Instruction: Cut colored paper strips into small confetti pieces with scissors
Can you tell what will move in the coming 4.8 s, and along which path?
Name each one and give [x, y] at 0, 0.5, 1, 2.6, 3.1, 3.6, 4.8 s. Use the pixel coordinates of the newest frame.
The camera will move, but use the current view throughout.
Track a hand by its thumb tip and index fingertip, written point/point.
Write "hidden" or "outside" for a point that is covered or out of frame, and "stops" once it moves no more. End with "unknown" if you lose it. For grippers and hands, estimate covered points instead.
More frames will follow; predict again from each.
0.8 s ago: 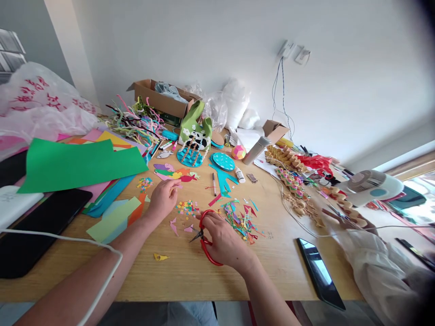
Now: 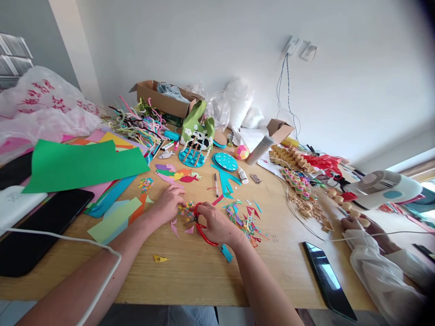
red-handled scissors: [198, 220] [199, 218] [196, 221] [267, 268] [261, 265] [245, 263] [187, 259]
right hand: [200, 226]/[193, 219] [199, 220]/[193, 214] [191, 228]/[192, 220] [257, 253]/[256, 258] [251, 251]/[251, 255] [236, 255]/[237, 252] [192, 261]/[183, 255]

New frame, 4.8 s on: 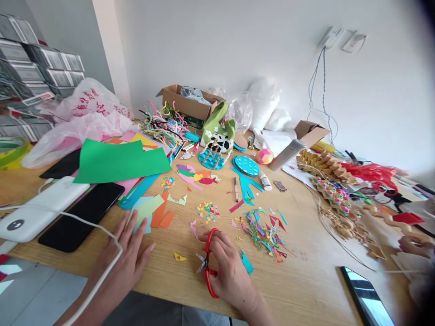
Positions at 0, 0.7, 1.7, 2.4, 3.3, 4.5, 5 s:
red-handled scissors: [207, 263] [198, 264] [187, 270] [188, 269] [191, 269] [230, 223] [229, 212]
light green paper strip: [146, 210] [146, 210] [145, 211] [146, 211] [149, 206] [195, 229] [195, 227]
left hand: [152, 246]/[151, 221] [136, 233]/[139, 225] [141, 226]/[138, 218] [140, 225]/[138, 223] [132, 222]/[140, 216] [187, 225]/[189, 207] [207, 220]/[203, 221]
right hand: [212, 265]/[203, 258] [202, 267]/[196, 263] [193, 270]/[187, 272] [190, 268]/[186, 269] [192, 267]/[188, 269] [213, 221]/[214, 221] [211, 209]/[216, 208]

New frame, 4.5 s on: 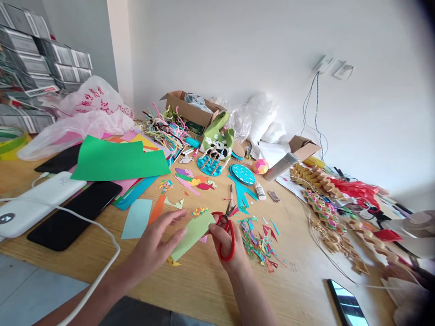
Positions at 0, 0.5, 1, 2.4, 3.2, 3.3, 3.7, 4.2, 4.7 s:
red-handled scissors: [226, 229] [225, 219] [229, 214] [234, 218] [234, 218] [234, 218] [232, 217] [239, 216] [236, 217]
light green paper strip: [192, 234] [191, 231] [199, 226] hidden [122, 204] stops
light blue paper rectangle: [137, 219] [137, 219] [137, 219] [137, 219] [141, 212] [141, 211] [181, 203] [214, 204] [215, 226]
left hand: [184, 229]/[187, 212] [203, 226]/[200, 226] [215, 217]/[213, 217] unknown
right hand: [210, 227]/[210, 227] [209, 214]/[213, 214] [218, 208]/[222, 211] [225, 206]/[228, 211] [223, 207]/[226, 211] [223, 207]/[226, 211] [222, 211]/[220, 210] [226, 209]/[228, 208] [223, 213]/[225, 211]

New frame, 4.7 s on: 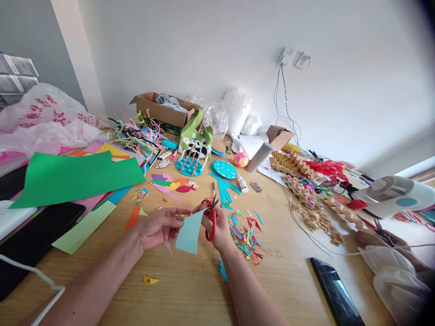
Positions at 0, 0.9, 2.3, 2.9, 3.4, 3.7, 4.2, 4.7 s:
red-handled scissors: [211, 217] [207, 217] [215, 216] [208, 219] [196, 228] stops
light blue paper rectangle: [190, 232] [182, 208] [186, 212] [175, 200] stops
left hand: [184, 222]/[190, 212] [184, 211]/[186, 206] [180, 211]/[178, 209] [177, 202]/[175, 199] stops
right hand: [197, 216]/[200, 213] [192, 217]/[198, 213] [202, 210]/[206, 208] [200, 208]/[195, 216] [185, 219]/[185, 230] stops

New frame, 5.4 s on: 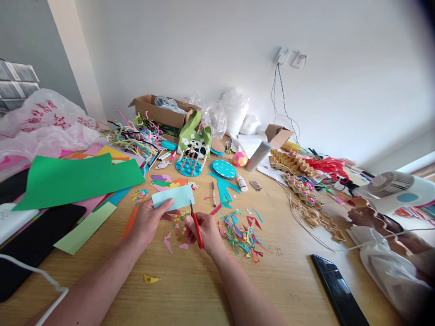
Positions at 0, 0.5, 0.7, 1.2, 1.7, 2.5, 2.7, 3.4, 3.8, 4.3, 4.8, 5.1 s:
light blue paper rectangle: [174, 198] [174, 198] [174, 198] [176, 201] [177, 202] [178, 204] [178, 204] [179, 205] stops
left hand: [175, 200]/[175, 197] [175, 199]/[175, 198] [176, 199]/[175, 198] [178, 202]/[177, 199] [179, 203]/[179, 202] [181, 205]/[180, 204] [181, 205]/[180, 204] [181, 208]/[180, 208] stops
right hand: [182, 219]/[187, 229] [182, 218]/[188, 229] [183, 218]/[189, 229] [185, 216]/[188, 227] [184, 217]/[188, 227] [184, 217]/[189, 228] [182, 218]/[189, 227] [182, 219]/[188, 228] [183, 220]/[186, 227] [182, 220]/[187, 227] [187, 215]/[189, 226] [190, 212]/[191, 225]

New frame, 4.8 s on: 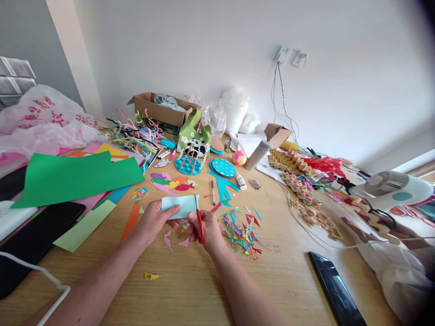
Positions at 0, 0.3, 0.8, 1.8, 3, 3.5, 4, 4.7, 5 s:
light blue paper rectangle: [180, 206] [180, 206] [170, 197] [172, 199] [176, 201] [177, 203] stops
left hand: [183, 206]/[183, 209] [184, 207]/[183, 207] [173, 195]/[174, 195] [176, 198]/[176, 197] [179, 202]/[179, 202] [181, 204]/[181, 204] [182, 205]/[183, 206] [182, 206]/[182, 207] [181, 206]/[180, 210]
right hand: [187, 213]/[189, 224] [190, 210]/[191, 223] [184, 215]/[184, 227] [179, 220]/[186, 229] [182, 216]/[186, 227] [182, 217]/[184, 227] [181, 218]/[185, 227] [180, 220]/[184, 228] [178, 223]/[184, 228]

